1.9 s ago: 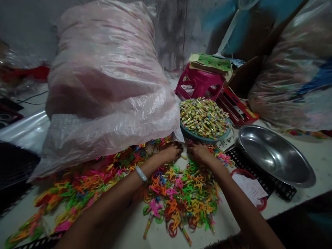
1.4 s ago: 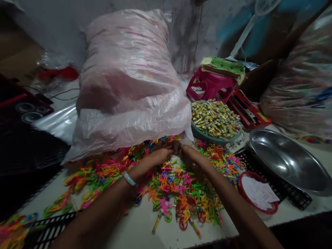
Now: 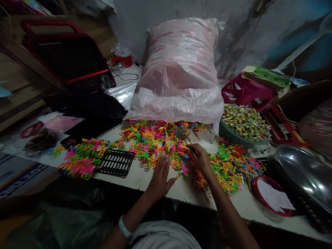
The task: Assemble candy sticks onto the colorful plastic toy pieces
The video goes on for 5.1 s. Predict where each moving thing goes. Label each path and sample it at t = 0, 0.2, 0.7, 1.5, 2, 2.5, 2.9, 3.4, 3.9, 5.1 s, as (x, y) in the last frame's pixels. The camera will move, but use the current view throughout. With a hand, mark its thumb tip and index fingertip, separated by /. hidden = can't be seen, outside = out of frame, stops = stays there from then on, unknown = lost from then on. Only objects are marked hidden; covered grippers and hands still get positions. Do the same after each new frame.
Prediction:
left hand: (174, 177)/(170, 161) (173, 178)/(172, 162) (175, 179)/(175, 163) (182, 168)/(180, 151) (175, 166)/(174, 155) (179, 169)/(182, 160) (183, 169)/(185, 166) (178, 173)/(183, 167) (175, 158)/(175, 156) (173, 163)/(175, 151)
right hand: (189, 150)/(185, 148) (187, 152)/(183, 149) (188, 152)/(185, 152) (221, 157)/(227, 150) (190, 161)/(188, 160) (197, 157)/(195, 157) (209, 157)/(210, 152) (180, 139)/(181, 144) (190, 158)/(188, 156) (186, 147)/(183, 144)

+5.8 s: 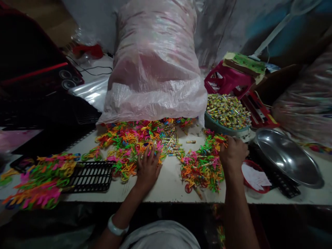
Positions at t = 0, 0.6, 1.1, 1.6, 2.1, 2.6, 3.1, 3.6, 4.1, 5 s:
pile of plastic toys with candy sticks attached: (206, 163) (217, 153) (225, 151) (227, 152) (227, 151) (229, 150) (227, 152) (228, 153) (226, 154) (219, 161)
left hand: (161, 164)/(162, 151) (178, 156)/(183, 148) (195, 158)/(197, 152) (194, 156)/(194, 142) (193, 146)/(197, 139) (191, 141)/(191, 137) (190, 140)/(195, 138) (191, 136)/(192, 133) (180, 137)/(183, 136) (153, 172)/(148, 158)
right hand: (218, 141)/(220, 136) (200, 170)/(197, 166) (198, 164)/(203, 152) (212, 157)/(217, 155) (212, 154)/(216, 149) (204, 152)/(204, 144) (201, 144)/(198, 140) (198, 138)/(196, 139) (196, 135)/(195, 133) (169, 133)/(167, 127)

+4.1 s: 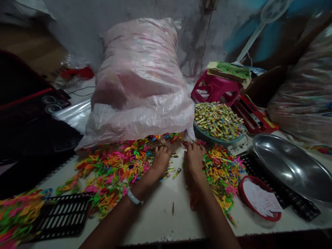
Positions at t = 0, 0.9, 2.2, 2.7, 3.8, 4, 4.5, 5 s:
pile of plastic toys with candy sticks attached: (219, 173) (213, 181) stops
bunch of wrapped candy sticks: hidden (154, 160) (150, 196) (147, 204) (159, 213) (160, 218) (157, 224) (168, 223)
orange toy bicycle with red and blue wheels: hidden hidden (139, 188) (124, 205) (143, 212) (145, 213) (147, 211) (154, 218)
left hand: (168, 154)/(172, 152) (138, 202)/(130, 187) (140, 192)/(140, 183) (128, 203)/(131, 194) (142, 213)/(144, 212) (142, 213)/(143, 214) (142, 214)/(145, 215) (149, 216)/(152, 220)
right hand: (186, 150)/(186, 147) (157, 151)/(154, 144) (149, 204)/(149, 196) (136, 212)/(142, 201) (150, 218)/(152, 208) (152, 221)/(154, 214) (156, 220)/(150, 217) (160, 223)/(160, 220)

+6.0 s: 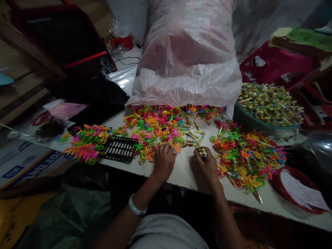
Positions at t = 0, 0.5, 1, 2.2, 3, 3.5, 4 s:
bunch of wrapped candy sticks: (202, 153) (181, 171) (188, 172) (194, 172) (194, 172) (194, 170) (196, 175)
orange toy bicycle with green and blue wheels: (175, 148) (173, 157) (176, 164) (182, 175) (181, 165) (182, 166) (184, 168)
left hand: (175, 156)/(175, 150) (175, 159)/(177, 162) (174, 164)/(175, 165) (176, 173)/(179, 176) (178, 166)/(178, 168) (179, 165)/(180, 167) (177, 169)/(180, 168)
right hand: (195, 151)/(196, 150) (178, 169)/(175, 163) (182, 171)/(180, 166) (186, 177)/(188, 177) (189, 175)/(186, 170) stops

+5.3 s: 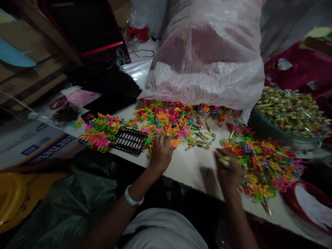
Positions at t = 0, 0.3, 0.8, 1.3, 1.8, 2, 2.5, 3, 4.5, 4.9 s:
bunch of wrapped candy sticks: (224, 160) (213, 161) (194, 162) (204, 164) (197, 165) (195, 168) (194, 168) (191, 170) (198, 148) (195, 153)
orange toy bicycle with green and yellow wheels: (175, 143) (172, 146) (176, 158) (182, 163) (180, 163) (177, 163) (178, 162) (182, 161) hidden hidden
pink toy bicycle with green wheel: hidden hidden hidden hidden hidden hidden hidden hidden (184, 138) (172, 142)
left hand: (173, 146)/(173, 139) (170, 152)/(171, 155) (176, 155)/(177, 153) (182, 160)/(183, 158) (181, 160)/(178, 156) (179, 160)/(177, 154) (178, 159)/(180, 155) (180, 159)/(183, 154) (181, 142)/(183, 136) (175, 142)/(175, 137)
right hand: (213, 156)/(213, 148) (180, 150)/(177, 144) (185, 162)/(186, 159) (191, 162)/(191, 158) (188, 162)/(187, 160) (186, 164)/(185, 161) (184, 164)/(182, 163) (185, 166)/(183, 165) (188, 146)/(190, 142) (191, 150)/(190, 146)

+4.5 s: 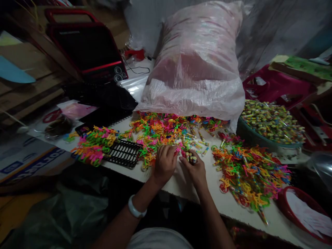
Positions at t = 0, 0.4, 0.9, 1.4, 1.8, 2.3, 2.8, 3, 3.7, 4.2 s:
bunch of wrapped candy sticks: (192, 158) (190, 163) (199, 163) (189, 173) (190, 175) (182, 186) (192, 169) (196, 163) (183, 175) (192, 169)
pink toy bicycle with green wheel: (178, 149) (168, 153) (182, 159) (175, 168) (175, 169) (175, 171) hidden hidden hidden hidden
pink toy bicycle: hidden hidden hidden (184, 157) (184, 157) (184, 157) (184, 157) (184, 157) (177, 164) (182, 163)
left hand: (176, 153)/(177, 146) (170, 153)/(170, 148) (177, 167)/(173, 155) (177, 165)/(177, 166) (177, 166)/(175, 170) (174, 170)/(172, 174) (177, 160)/(180, 159) (172, 163)/(174, 161) (175, 162)/(175, 163) (179, 164)/(180, 162)
right hand: (183, 156)/(185, 152) (186, 161)/(185, 156) (189, 159)/(190, 157) (182, 173)/(182, 168) (182, 173)/(181, 168) (177, 182)/(174, 178) (196, 162)/(198, 157) (188, 161)/(188, 160) (180, 175)/(177, 169) (187, 168)/(186, 166)

